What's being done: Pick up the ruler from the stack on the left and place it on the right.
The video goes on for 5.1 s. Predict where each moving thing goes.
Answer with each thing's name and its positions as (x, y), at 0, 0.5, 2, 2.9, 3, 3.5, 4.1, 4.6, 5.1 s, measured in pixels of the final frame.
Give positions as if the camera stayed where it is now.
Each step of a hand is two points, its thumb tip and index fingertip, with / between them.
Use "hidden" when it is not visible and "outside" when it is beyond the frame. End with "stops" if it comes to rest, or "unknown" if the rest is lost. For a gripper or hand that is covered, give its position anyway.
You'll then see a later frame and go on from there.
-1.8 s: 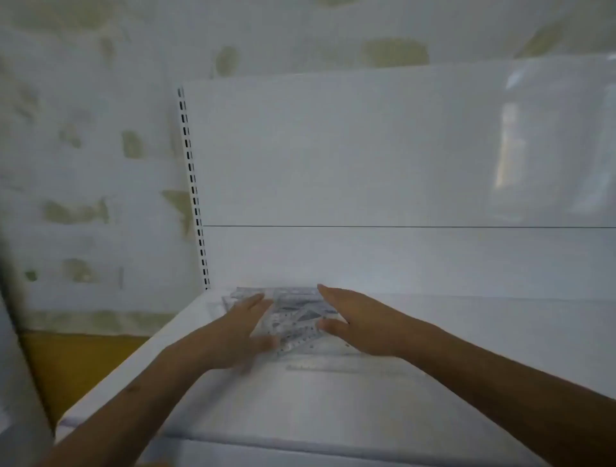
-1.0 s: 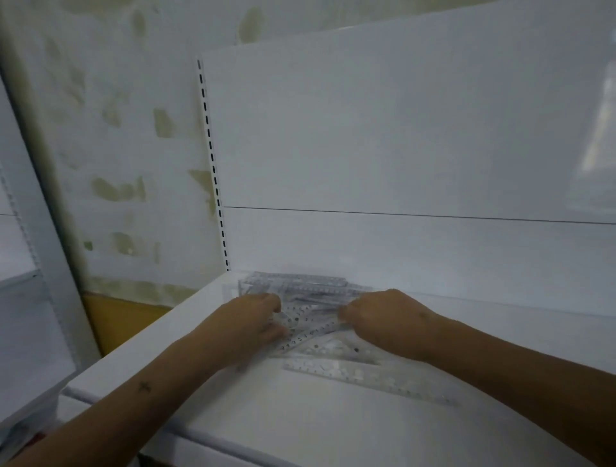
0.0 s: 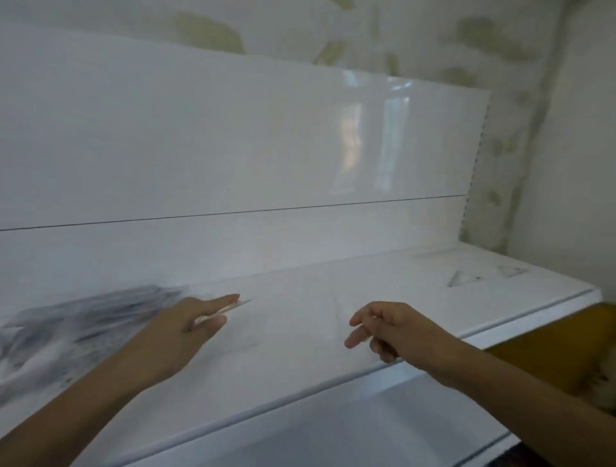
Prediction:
clear small triangle ruler with dot: (223, 309) (377, 285) (454, 258) (519, 270) (524, 267) hidden hidden hidden hidden
clear long triangle ruler: (348, 316) (503, 311) (460, 276) stops
left hand: (230, 311)/(242, 296) (376, 293)/(373, 274) (466, 261)/(446, 251) (533, 270)/(505, 252) (531, 265)/(505, 248) (427, 274)/(413, 263) (230, 424)/(219, 394) (129, 363)/(87, 340) (79, 359)/(107, 325)
right hand: (365, 316)/(354, 328) (532, 308)/(524, 303) (481, 271)/(465, 268) (589, 268)/(537, 264) (593, 265)/(538, 262) (542, 258)/(506, 262) (378, 350)/(347, 334) (198, 333)/(171, 309) (174, 318)/(134, 314)

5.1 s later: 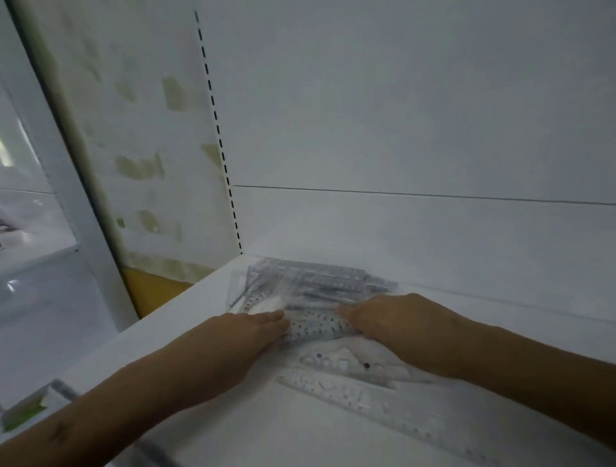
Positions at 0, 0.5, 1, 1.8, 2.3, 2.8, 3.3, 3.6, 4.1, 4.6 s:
clear triangle ruler with black numbers: hidden hidden (288, 357) outside hidden hidden hidden hidden hidden hidden
clear straight ruler: (318, 325) (350, 329) (484, 415) hidden hidden hidden hidden outside outside outside
left hand: (273, 333)/(302, 307) (262, 351)/(275, 328) (271, 353)/(312, 343) outside unknown
right hand: (368, 325)/(329, 304) (422, 360)/(394, 323) outside unknown

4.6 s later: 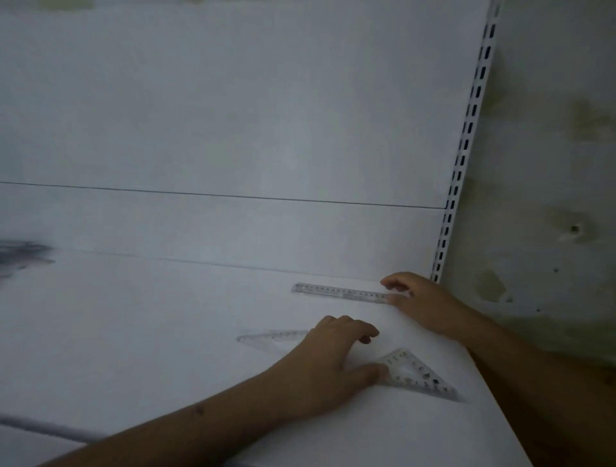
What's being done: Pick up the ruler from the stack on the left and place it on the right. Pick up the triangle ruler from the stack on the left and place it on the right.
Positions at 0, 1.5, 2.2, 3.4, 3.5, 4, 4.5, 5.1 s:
clear straight ruler: (348, 294) hidden hidden hidden hidden (371, 294) stops
clear straight ruler with bold numbers: hidden hidden outside (15, 262) (16, 261) (1, 257) (28, 284) outside
clear straight ruler: hidden hidden hidden outside outside outside outside (80, 313)
left hand: (389, 365)/(384, 322) outside outside/(1, 244) outside outside outside outside (176, 324)/(184, 308)
right hand: (386, 294)/(379, 284) outside (15, 259)/(17, 254) (38, 256)/(43, 253) (44, 258)/(40, 252) (9, 251)/(38, 249) (18, 311)/(38, 289) outside

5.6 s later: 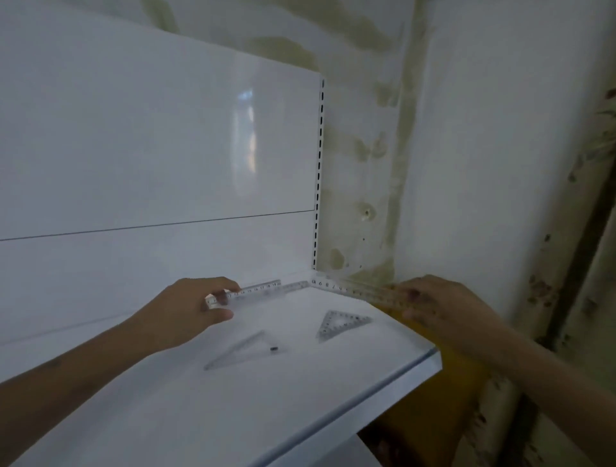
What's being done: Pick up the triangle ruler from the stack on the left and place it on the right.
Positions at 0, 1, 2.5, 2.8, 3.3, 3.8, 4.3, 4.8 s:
clear straight ruler with bold numbers: (364, 291) (265, 293) hidden hidden hidden hidden hidden hidden
clear straight ruler: (245, 292) (251, 315) (272, 294) (280, 288) stops
left hand: (232, 313)/(239, 294) (268, 321)/(272, 304) (269, 291)/(263, 273) (83, 382)/(87, 341) unknown
right hand: (401, 311)/(392, 293) (290, 288)/(282, 282) (334, 294)/(322, 284) (221, 312)/(206, 301) outside outside outside outside

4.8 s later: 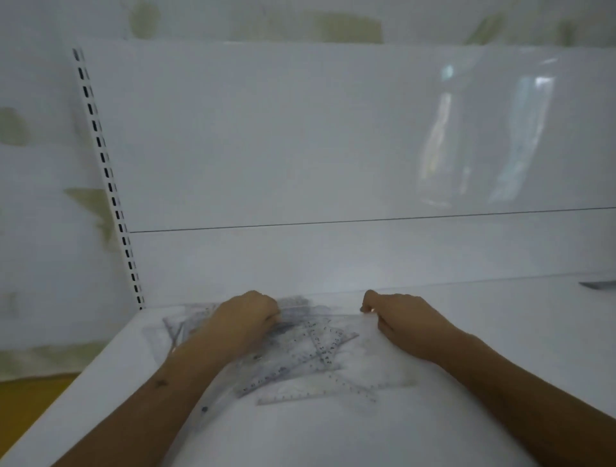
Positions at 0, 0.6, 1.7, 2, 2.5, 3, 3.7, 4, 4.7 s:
clear straight ruler: hidden (279, 306) (498, 243) outside outside outside outside hidden hidden
clear stencil ruler: (327, 314) (332, 302) outside outside outside outside outside (615, 283) outside
left hand: (278, 307)/(272, 312) (267, 293)/(270, 306) (437, 281)/(437, 279) outside outside (610, 288)/(595, 284) (606, 298)/(555, 283) outside/(559, 299) outside/(559, 300)
right hand: (383, 311)/(363, 306) (390, 313)/(368, 293) outside outside outside outside outside outside outside

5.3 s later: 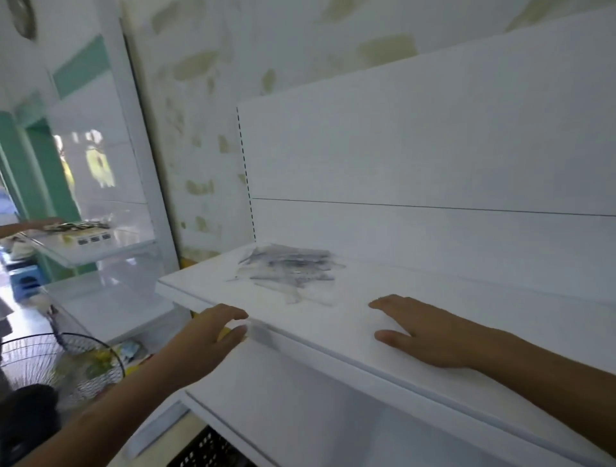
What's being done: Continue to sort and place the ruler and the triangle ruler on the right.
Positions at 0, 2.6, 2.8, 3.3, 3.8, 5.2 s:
clear straight ruler: hidden (505, 250) outside outside outside hidden
left hand: (246, 325)/(251, 312) (466, 257)/(476, 259) outside outside outside (330, 295)/(330, 281)
right hand: (379, 330)/(366, 298) outside outside unknown

